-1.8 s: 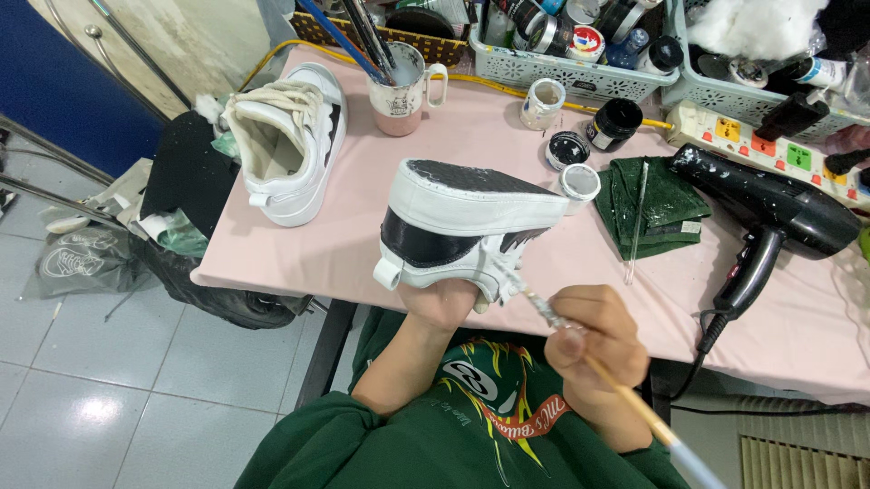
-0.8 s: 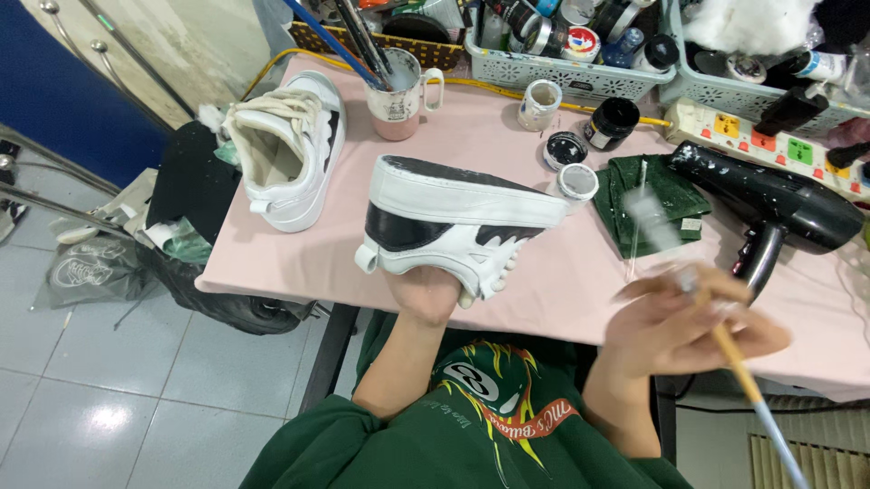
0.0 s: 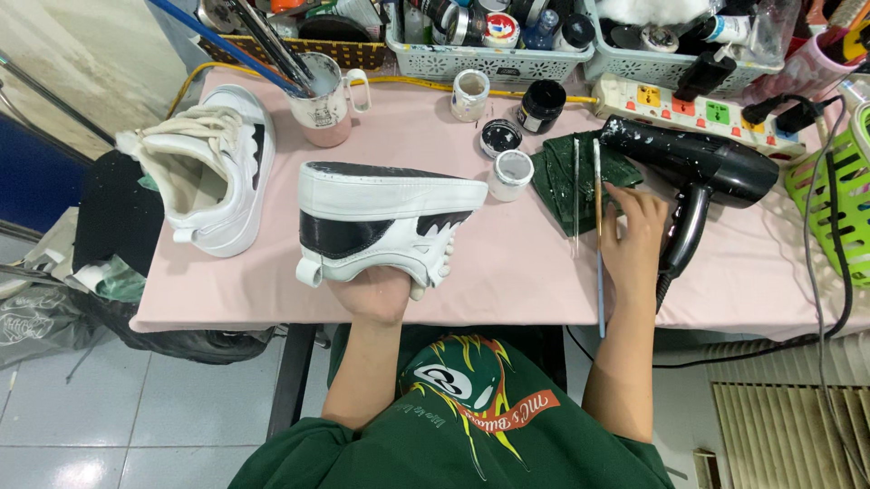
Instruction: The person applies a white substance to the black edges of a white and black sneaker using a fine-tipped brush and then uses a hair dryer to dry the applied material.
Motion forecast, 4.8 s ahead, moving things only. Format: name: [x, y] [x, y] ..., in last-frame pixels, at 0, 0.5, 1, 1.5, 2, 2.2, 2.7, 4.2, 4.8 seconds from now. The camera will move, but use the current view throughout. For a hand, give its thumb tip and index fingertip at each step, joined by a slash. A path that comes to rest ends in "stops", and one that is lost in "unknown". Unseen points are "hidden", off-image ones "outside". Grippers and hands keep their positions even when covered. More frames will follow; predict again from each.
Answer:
white and black sneaker: [381, 224] [392, 221] [400, 226] [393, 239] [401, 240] [401, 241] [402, 242] [406, 242] [411, 239]
clear-handled paintbrush: [576, 198] [580, 188] [701, 307] [538, 321] [518, 341] [514, 341] [512, 344] [513, 303] [529, 300]
left hand: [322, 242]/[360, 199] [331, 246]/[371, 204] [346, 249]/[396, 209] [338, 260]/[399, 215] [370, 272]/[410, 229] [364, 270]/[406, 228] [355, 267]/[401, 224] [438, 276]/[418, 240] [437, 280]/[431, 248]
right hand: [611, 213]/[603, 190] [576, 200]/[589, 201] [657, 288]/[669, 273] [570, 340]/[568, 327] [546, 345]/[557, 334] [540, 342]/[552, 331] [536, 344]/[549, 333] [555, 289]/[552, 310] [573, 289]/[568, 307]

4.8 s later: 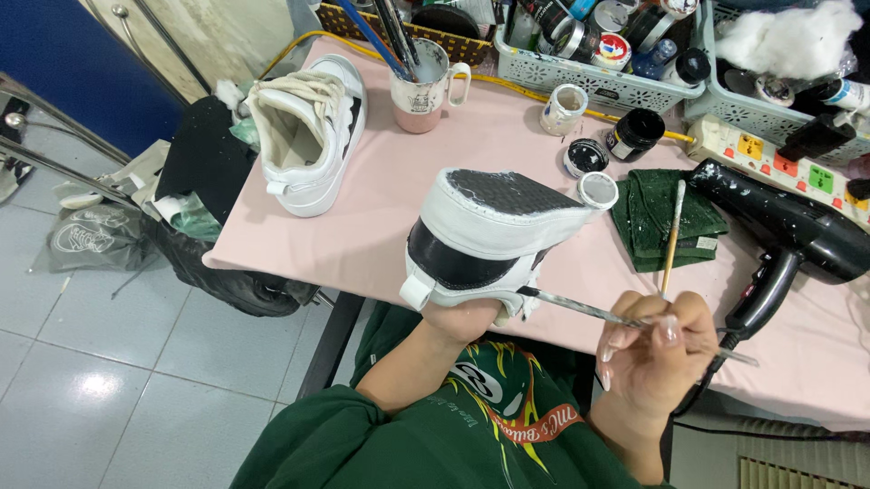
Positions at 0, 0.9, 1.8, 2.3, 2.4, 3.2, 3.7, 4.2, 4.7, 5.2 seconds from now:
clear-handled paintbrush: [636, 325] [611, 364] [619, 352] [622, 355] [618, 360] [623, 354] [624, 358] [623, 364] [613, 364] [619, 360]
left hand: [507, 283]/[508, 250] [509, 285]/[497, 242] [434, 255]/[486, 244] [437, 256]/[489, 237] [438, 255]/[489, 234] [437, 255]/[487, 233] [458, 273]/[510, 267] [474, 267]/[500, 243] [501, 283]/[511, 260] [438, 247]/[479, 213]
right hand: [666, 322]/[651, 339] [614, 356]/[630, 354] [625, 349]/[640, 351] [625, 352]/[643, 352] [624, 353]/[641, 353] [629, 350]/[643, 352] [629, 348]/[645, 350] [629, 358]/[647, 358] [609, 358]/[628, 356] [619, 356]/[637, 356]

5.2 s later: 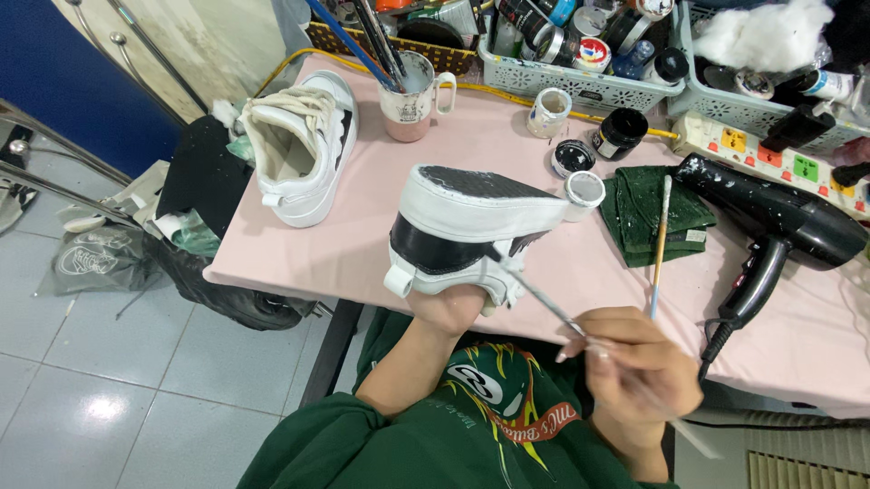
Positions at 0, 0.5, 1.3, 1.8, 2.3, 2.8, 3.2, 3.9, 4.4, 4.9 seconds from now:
white and black sneaker: [469, 231] [470, 220] [479, 222] [475, 224] [469, 224] [463, 225] [444, 218] [428, 222] [460, 217] [483, 198]
clear-handled paintbrush: [598, 349] [796, 325] [769, 311] [728, 306] [667, 299] [668, 300] [765, 279] [677, 210] stops
black hair dryer: [775, 217] [775, 217] [775, 217] [775, 217] [775, 217] [775, 217] [775, 217] [775, 217] [780, 207] [777, 287]
left hand: [424, 250]/[462, 216] [397, 225]/[434, 196] [407, 225]/[441, 199] [424, 242]/[433, 204] [401, 224]/[436, 196] [396, 225]/[432, 197] [383, 223]/[416, 192] [364, 231]/[401, 192] [409, 228]/[453, 192] [444, 207]/[472, 177]
right hand: [598, 345]/[613, 344] [792, 336]/[782, 331] [770, 329]/[745, 325] [740, 317]/[718, 315] [646, 291]/[648, 301] [650, 290]/[650, 299] [729, 289]/[735, 288] [663, 256]/[651, 215] [751, 256]/[769, 260] [714, 317]/[769, 301]

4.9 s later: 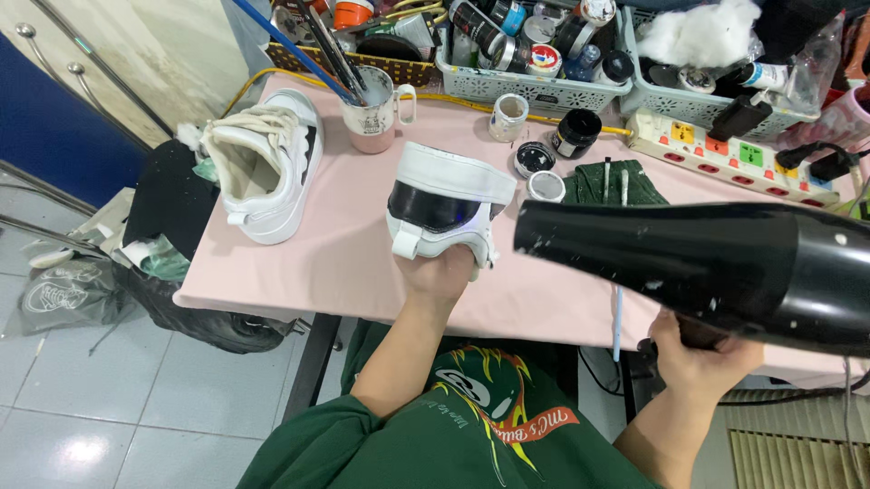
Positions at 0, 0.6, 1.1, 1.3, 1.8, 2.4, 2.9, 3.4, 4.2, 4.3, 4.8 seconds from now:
clear-handled paintbrush: [606, 183] [606, 183] [606, 183] [626, 214] [725, 218] [594, 301] [551, 286] [563, 293] [674, 254] [648, 235] [607, 197]
black hair dryer: [720, 272] [778, 200] [722, 191] [724, 201] stops
left hand: [408, 215]/[434, 184] [400, 218]/[434, 184] [399, 216]/[429, 184] [399, 220]/[431, 187] [395, 220]/[436, 189] [401, 224]/[437, 192] [400, 230]/[441, 192] [409, 234]/[440, 206] [392, 230]/[428, 201] [390, 229]/[423, 201] [379, 229]/[417, 199]
right hand: [670, 305]/[718, 287] [723, 262]/[763, 265] [691, 235]/[713, 227] [607, 225]/[622, 227] [666, 283]/[690, 269] [607, 314]/[608, 305] [564, 291]/[585, 291] [565, 296]/[586, 300] [670, 249]/[668, 249] [635, 253]/[639, 238] [695, 268]/[749, 255]

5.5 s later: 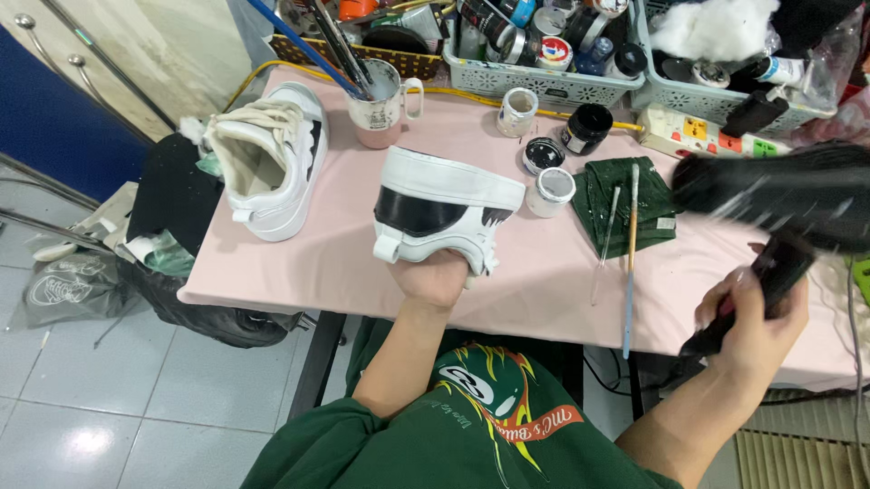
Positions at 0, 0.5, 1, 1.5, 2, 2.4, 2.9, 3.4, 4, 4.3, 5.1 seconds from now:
black hair dryer: [788, 211] [696, 270] [686, 287] [692, 289] [679, 296] [705, 291] [704, 290] [697, 286] [699, 278] [701, 282] [691, 270]
left hand: [390, 222]/[430, 196] [396, 221]/[426, 193] [388, 223]/[414, 194] [391, 218]/[417, 188] [392, 217]/[416, 190] [392, 223]/[415, 197] [392, 226]/[414, 201] [396, 227]/[422, 200] [391, 228]/[416, 204] [391, 226]/[415, 203] [387, 218]/[410, 195]
right hand: [737, 276]/[755, 259] [638, 295]/[754, 289] [654, 293]/[744, 307] [648, 293]/[746, 304] [657, 295]/[735, 303] [653, 300]/[750, 302] [649, 299]/[748, 297] [657, 299]/[736, 303] [648, 292]/[757, 293] [655, 294]/[749, 298] [652, 292]/[711, 277]

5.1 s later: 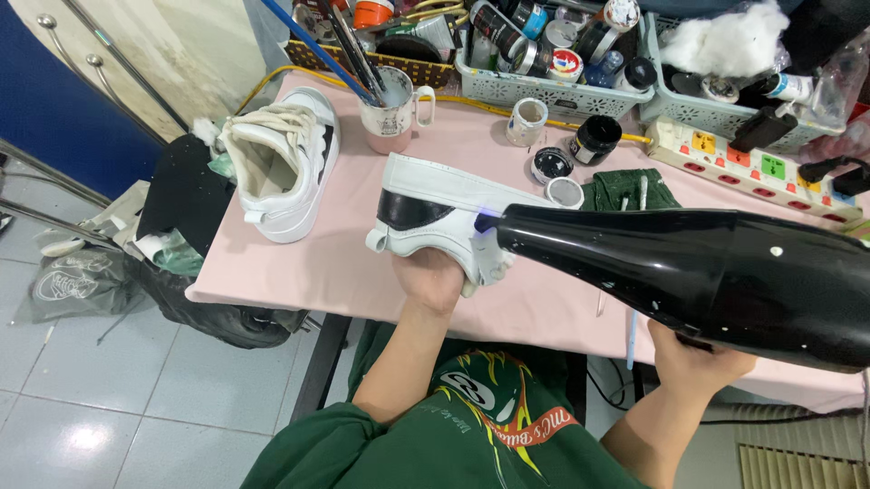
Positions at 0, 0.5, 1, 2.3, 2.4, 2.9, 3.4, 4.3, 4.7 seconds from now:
black hair dryer: [700, 278] [698, 274] [694, 276] [712, 281] [710, 285] [692, 280] [703, 285] [669, 366] [658, 340]
left hand: [398, 218]/[422, 197] [394, 221]/[418, 197] [391, 222]/[416, 200] [381, 224]/[412, 195] [380, 222]/[412, 192] [387, 226]/[410, 201] [381, 227]/[409, 199] [379, 220]/[404, 195] [381, 222]/[399, 201]
right hand: [659, 300]/[719, 286] [657, 296]/[719, 284] [648, 296]/[698, 286] [681, 309]/[723, 302] [683, 310]/[722, 306] [641, 298]/[760, 291] [671, 311]/[733, 305] [669, 307]/[772, 322] [665, 304]/[774, 319]

